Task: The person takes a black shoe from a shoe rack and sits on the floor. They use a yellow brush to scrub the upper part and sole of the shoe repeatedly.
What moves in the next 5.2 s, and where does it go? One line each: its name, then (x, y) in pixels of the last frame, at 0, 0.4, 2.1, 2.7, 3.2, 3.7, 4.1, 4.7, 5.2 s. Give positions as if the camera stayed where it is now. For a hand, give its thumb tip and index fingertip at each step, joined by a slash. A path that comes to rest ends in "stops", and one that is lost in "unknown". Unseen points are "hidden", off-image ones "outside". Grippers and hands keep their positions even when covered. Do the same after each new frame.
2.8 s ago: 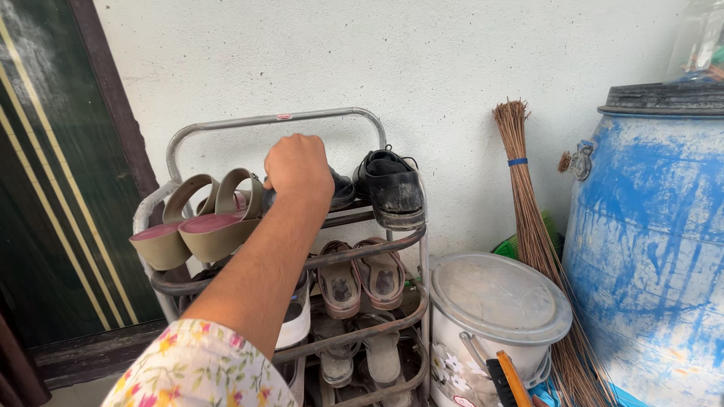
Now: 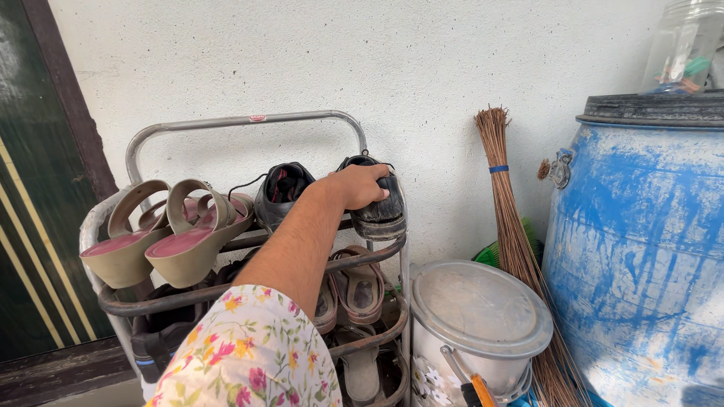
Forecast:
dusty black lace-up shoe: (371, 198) (368, 193) outside outside outside outside outside outside outside
yellow shoe brush: hidden hidden hidden (494, 398) outside outside outside outside outside
left hand: (385, 194)/(387, 175) (386, 195)/(381, 182) outside outside outside outside outside outside outside

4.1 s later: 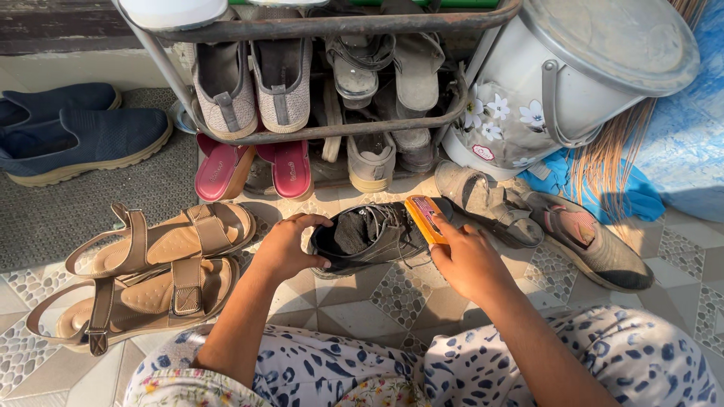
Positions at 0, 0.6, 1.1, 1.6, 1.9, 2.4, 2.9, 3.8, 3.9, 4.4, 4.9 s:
yellow shoe brush: (429, 223) (427, 223) (434, 217) (421, 217) (436, 222) (433, 224) (397, 240) (400, 240) (394, 242) (412, 225) (407, 228)
left hand: (325, 269)/(328, 224) (376, 257)/(370, 227) (364, 250)/(357, 237) (356, 247)/(349, 231) (362, 249)/(351, 229) (361, 237)/(349, 227) (365, 236)/(355, 222) stops
right hand: (434, 248)/(438, 213) (431, 251)/(440, 212) (441, 240)/(449, 208) (432, 241)/(436, 208) (442, 244)/(450, 214) (440, 244)/(448, 214) (400, 270)/(410, 221) (399, 279)/(411, 216) (398, 284)/(406, 221) (409, 262)/(426, 205) (417, 274)/(432, 210)

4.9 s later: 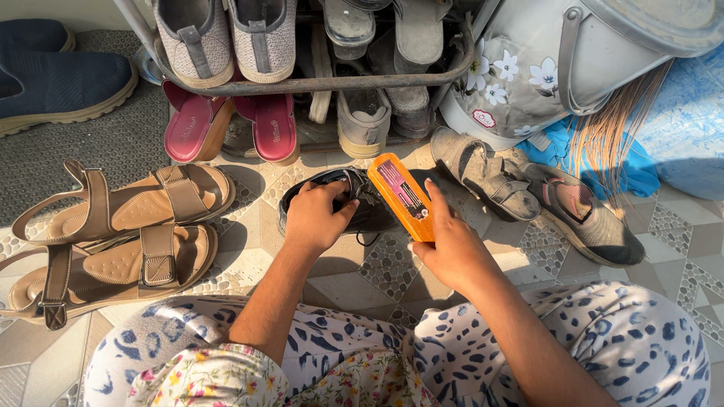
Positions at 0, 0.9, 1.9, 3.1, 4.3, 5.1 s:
yellow shoe brush: (404, 200) (411, 214) (411, 210) (404, 204) (392, 192) (404, 208)
right hand: (413, 248)/(432, 181) (411, 266)/(436, 231) (403, 261)/(433, 232) (398, 257)/(427, 227) (392, 237)/(419, 194) (392, 247)/(430, 201)

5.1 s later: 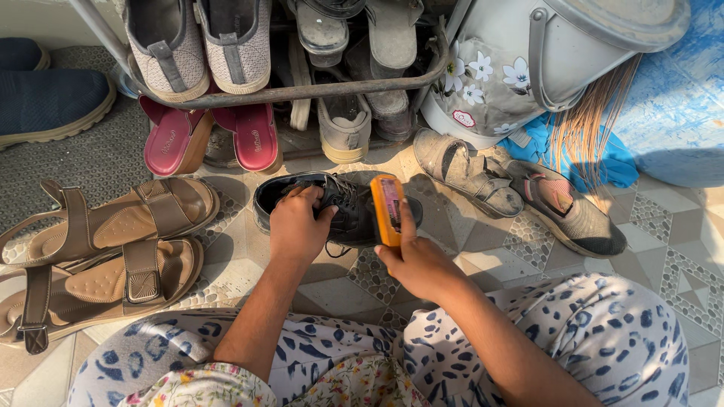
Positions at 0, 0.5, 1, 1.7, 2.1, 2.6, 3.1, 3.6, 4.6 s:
yellow shoe brush: (389, 211) (435, 212) (401, 192) (377, 220) (427, 196) (382, 206) (374, 214) (388, 208) (370, 198)
left hand: (333, 211)/(322, 200) (335, 212)/(322, 200) (329, 205)/(317, 199) (321, 195)/(309, 189) (320, 196)/(308, 189) (321, 197)/(309, 189) (319, 195)/(307, 187) (319, 243)/(311, 214) (299, 203)/(295, 199)
right hand: (379, 251)/(414, 204) (419, 244)/(458, 200) (391, 229)/(422, 184) (375, 263)/(398, 201) (408, 235)/(442, 185) (379, 252)/(403, 193) (369, 255)/(393, 195) (380, 245)/(400, 194) (381, 240)/(394, 178)

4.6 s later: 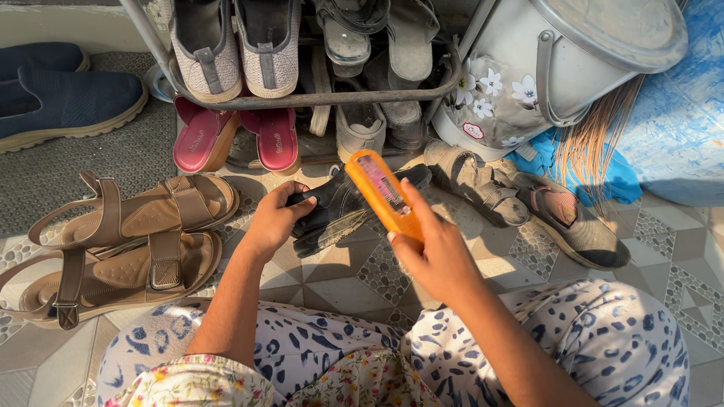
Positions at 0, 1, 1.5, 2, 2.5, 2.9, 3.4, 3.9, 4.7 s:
yellow shoe brush: (385, 198) (354, 232) (416, 200) (421, 199) (382, 207) (400, 203) (359, 209) (359, 209) (429, 188)
left hand: (315, 202)/(311, 199) (305, 198)/(303, 199) (303, 199)/(302, 198) (304, 200)/(302, 198) (304, 200)/(303, 200) (309, 202)/(305, 200) (306, 202)/(309, 202) (302, 203)/(297, 191) (295, 204)/(293, 192)
right hand: (393, 237)/(408, 180) (372, 270)/(368, 208) (416, 239)/(439, 191) (415, 235)/(441, 188) (386, 245)/(406, 194) (392, 236)/(422, 193) (364, 246)/(384, 189) (360, 246)/(382, 191) (431, 223)/(454, 175)

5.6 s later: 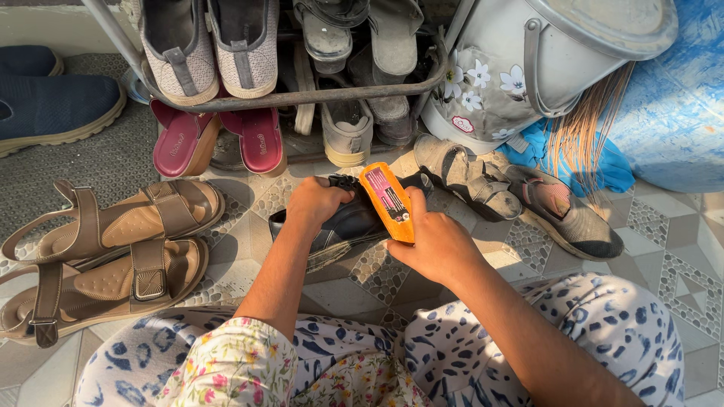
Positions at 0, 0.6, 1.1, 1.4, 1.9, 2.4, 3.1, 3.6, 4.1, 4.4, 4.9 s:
dusty black lace-up shoe: (348, 219) (345, 214) (342, 215) (343, 216) (343, 218) (342, 218) (345, 221) (350, 225) (354, 201) (351, 205) (348, 203)
yellow shoe brush: (388, 202) (388, 202) (365, 204) (370, 207) (369, 206) (386, 202) (428, 210) (424, 211) (423, 185) (408, 190) (412, 192)
left hand: (351, 197)/(333, 198) (353, 222)/(339, 217) (341, 210)/(333, 195) (335, 209)/(328, 194) (332, 212)/(328, 194) (332, 213)/(327, 194) (343, 197)/(332, 203) (344, 201)/(335, 209) (350, 204)/(343, 221) (350, 202)/(347, 222) (352, 208)/(342, 232)
right hand: (394, 244)/(414, 192) (388, 233)/(417, 192) (377, 239)/(382, 185) (381, 248)/(383, 190) (381, 246)/(378, 192) (400, 237)/(401, 185) (417, 250)/(440, 194) (425, 250)/(441, 191) (422, 225)/(442, 166) (407, 230)/(423, 172) (421, 234)/(432, 174)

